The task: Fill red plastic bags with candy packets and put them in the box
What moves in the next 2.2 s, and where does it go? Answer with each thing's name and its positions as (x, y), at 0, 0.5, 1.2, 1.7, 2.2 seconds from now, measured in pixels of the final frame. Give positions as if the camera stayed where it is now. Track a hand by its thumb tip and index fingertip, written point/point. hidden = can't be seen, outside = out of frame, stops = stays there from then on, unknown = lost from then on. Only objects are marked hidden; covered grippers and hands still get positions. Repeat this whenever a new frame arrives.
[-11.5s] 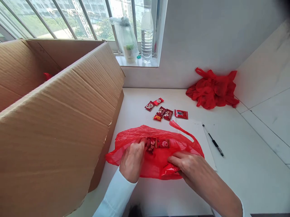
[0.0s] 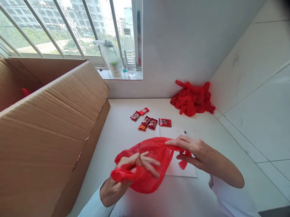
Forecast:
red plastic bag with candy: (147, 163) (149, 167) (141, 181) (140, 185) (144, 180)
left hand: (142, 164)/(144, 177) (166, 197)/(135, 136) (145, 150)/(150, 175) (152, 174)/(152, 169) (137, 160)/(145, 162)
right hand: (180, 153)/(167, 148) (158, 159)/(157, 164) (155, 147)/(154, 151) (152, 184)/(152, 183) (141, 157)/(130, 157)

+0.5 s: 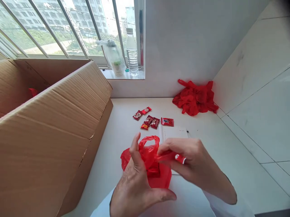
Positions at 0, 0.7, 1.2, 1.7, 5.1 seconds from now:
red plastic bag with candy: (152, 164) (145, 177) (144, 181) (147, 176) hidden
left hand: (169, 193)/(138, 134) (148, 148)/(153, 173) (156, 171)/(155, 166) (141, 158)/(148, 159) (136, 148)/(141, 148)
right hand: (162, 157)/(160, 162) (157, 145)/(157, 149) (156, 181)/(156, 179) (144, 155)/(134, 155) (167, 122)/(166, 116)

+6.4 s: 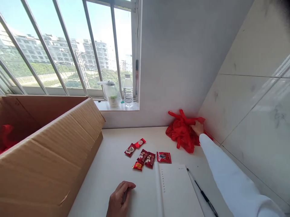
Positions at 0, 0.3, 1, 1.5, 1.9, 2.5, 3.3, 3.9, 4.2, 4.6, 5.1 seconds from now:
red plastic bag with candy: (190, 127) (184, 138) (141, 213) (137, 208) (140, 214) (133, 216) outside outside outside outside outside
left hand: (131, 188)/(135, 191) (132, 189)/(136, 191) outside/(129, 211) (118, 211)/(124, 208) outside/(142, 210) (110, 208)/(110, 206) outside outside outside outside outside/(119, 215)

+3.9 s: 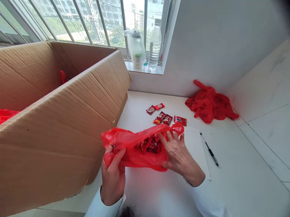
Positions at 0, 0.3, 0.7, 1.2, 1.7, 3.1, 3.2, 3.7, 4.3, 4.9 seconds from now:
red plastic bag with candy: (143, 148) (144, 148) (148, 145) (151, 145) (149, 145) (153, 146) (153, 146) stops
left hand: (124, 147)/(121, 143) (145, 184)/(153, 183) (128, 153)/(132, 140) (129, 149)/(141, 140) (132, 146)/(137, 140) (149, 146)/(154, 145) (149, 146)/(154, 145) (147, 150)/(151, 148) (149, 151)/(150, 149) (148, 147)/(151, 150)
right hand: (160, 160)/(157, 134) (160, 158)/(154, 131) (163, 158)/(160, 134) (167, 142)/(161, 138) (165, 150)/(162, 134) (171, 141)/(171, 138) (172, 139)/(172, 136) (169, 141)/(166, 138) (172, 138)/(170, 133) (172, 141)/(168, 136)

